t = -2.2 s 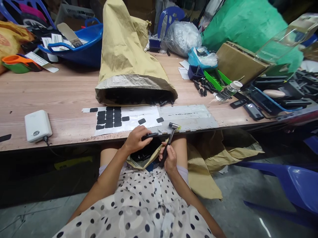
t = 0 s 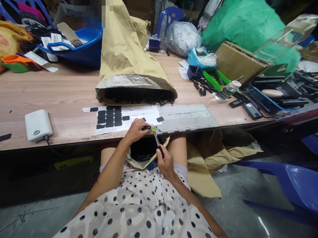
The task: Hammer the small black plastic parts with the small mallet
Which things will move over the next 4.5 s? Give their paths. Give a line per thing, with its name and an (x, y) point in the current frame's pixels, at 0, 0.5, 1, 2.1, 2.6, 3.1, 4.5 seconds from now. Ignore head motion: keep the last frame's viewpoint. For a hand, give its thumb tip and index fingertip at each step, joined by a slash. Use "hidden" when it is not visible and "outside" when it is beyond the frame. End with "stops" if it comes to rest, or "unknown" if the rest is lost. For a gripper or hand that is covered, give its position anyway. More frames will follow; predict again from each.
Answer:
small mallet with yellow-green tip: (158, 141) (165, 138) (170, 139) (168, 139) (170, 138) (163, 138) (171, 138)
small black plastic part: (148, 128) (149, 128) (151, 137) hidden hidden hidden hidden
small black plastic part: hidden hidden hidden (164, 103) (151, 126) stops
left hand: (149, 129)/(150, 128) (150, 130)/(150, 128) (153, 138)/(153, 137) (162, 105)/(162, 104) (149, 129)/(150, 126) (151, 129)/(152, 127) (151, 129)/(152, 128)
right hand: (157, 150)/(156, 144) (162, 148)/(160, 143) (169, 143)/(162, 143) (167, 143)/(161, 142) (168, 142)/(162, 142) (161, 149)/(161, 141) (169, 142)/(164, 142)

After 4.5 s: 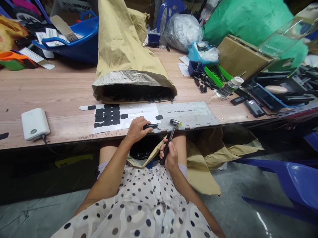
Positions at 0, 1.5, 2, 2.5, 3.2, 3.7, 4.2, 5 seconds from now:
small mallet with yellow-green tip: (170, 137) (170, 136) (170, 136) (160, 138) (161, 138) (170, 137) stops
small black plastic part: hidden hidden (150, 124) (149, 126) (149, 126) (151, 126) (148, 150) hidden
left hand: (151, 128)/(151, 126) (119, 101)/(118, 101) (150, 126)/(150, 124) (150, 128)/(151, 126) (150, 128)/(150, 126) (151, 128)/(151, 126) (148, 149)/(149, 147) (122, 99)/(121, 96)
right hand: (169, 141)/(163, 141) (169, 141)/(163, 143) (168, 141)/(163, 142) (159, 149)/(160, 140) (161, 148)/(161, 139) (168, 143)/(165, 139) stops

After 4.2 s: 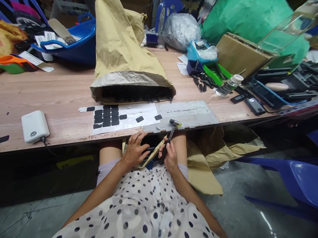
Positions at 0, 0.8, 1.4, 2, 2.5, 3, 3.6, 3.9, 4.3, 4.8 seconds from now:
small mallet with yellow-green tip: (170, 137) (170, 136) (170, 136) (159, 139) (161, 139) (169, 135) stops
small black plastic part: hidden hidden (151, 126) (148, 126) (148, 126) (149, 126) (150, 135) (146, 149) hidden hidden
left hand: (148, 150)/(149, 147) (122, 100)/(120, 97) (150, 126)/(151, 126) (149, 128)/(149, 126) (149, 128)/(149, 127) (149, 129)/(149, 127) (151, 137)/(151, 134) (144, 150)/(146, 150) (128, 114)/(128, 110) (113, 103)/(109, 94)
right hand: (167, 143)/(164, 140) (166, 142)/(164, 140) (166, 142)/(164, 139) (159, 149)/(159, 139) (160, 148)/(160, 139) (166, 144)/(165, 139) (168, 141)/(163, 144) stops

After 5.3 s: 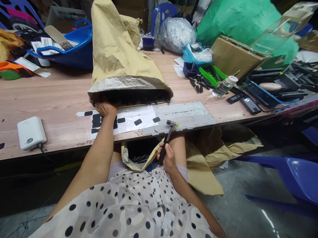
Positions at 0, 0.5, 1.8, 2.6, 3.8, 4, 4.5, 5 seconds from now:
small mallet with yellow-green tip: (167, 138) (167, 137) (157, 141) (168, 137) stops
small black plastic part: hidden (111, 108) (146, 127) (149, 127) hidden hidden hidden hidden
left hand: (112, 104)/(105, 98) (116, 108)/(114, 106) (148, 129)/(149, 128) (150, 130)/(149, 128) (126, 106)/(125, 105) (114, 96)/(111, 94) (118, 103)/(115, 101) (125, 112)/(124, 107)
right hand: (166, 143)/(161, 146) (166, 143)/(161, 146) (158, 151)/(158, 142) (167, 145)/(164, 142) stops

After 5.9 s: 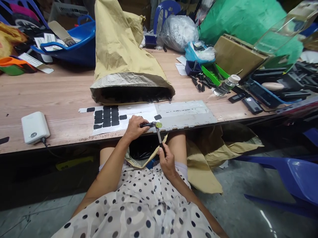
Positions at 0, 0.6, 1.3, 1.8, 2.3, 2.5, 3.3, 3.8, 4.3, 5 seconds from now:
small mallet with yellow-green tip: (160, 138) (160, 138) (169, 135) stops
small black plastic part: (148, 125) (147, 125) (148, 126) (148, 150) hidden hidden hidden hidden hidden hidden
small black plastic part: hidden hidden hidden hidden hidden hidden hidden (147, 100) (149, 112) (151, 125)
left hand: (148, 127)/(149, 125) (148, 127)/(149, 125) (150, 127)/(149, 125) (147, 151)/(148, 151) (148, 151)/(146, 152) (158, 120)/(157, 119) (151, 104)/(150, 97) (148, 101)/(147, 100) (147, 116)/(146, 115) (148, 129)/(148, 122)
right hand: (159, 149)/(159, 143) (159, 148)/(159, 141) (168, 142)/(163, 141) stops

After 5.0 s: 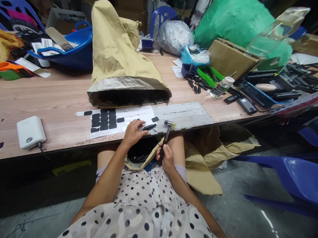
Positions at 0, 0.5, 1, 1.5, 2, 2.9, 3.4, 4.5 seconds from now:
small mallet with yellow-green tip: (166, 137) (167, 137) (160, 140) (159, 141) (163, 140) (169, 138) stops
small black plastic part: (149, 127) (148, 127) (148, 128) (148, 128) (150, 127) (148, 135) hidden hidden
left hand: (146, 131)/(146, 124) (146, 130)/(147, 127) (146, 130)/(149, 127) (146, 130)/(150, 127) (147, 131)/(148, 128) (147, 139)/(148, 137) (145, 158)/(143, 160) (147, 127)/(146, 126)
right hand: (164, 143)/(160, 145) (164, 144)/(160, 146) (159, 151)/(158, 145) (159, 151)/(157, 144) unknown

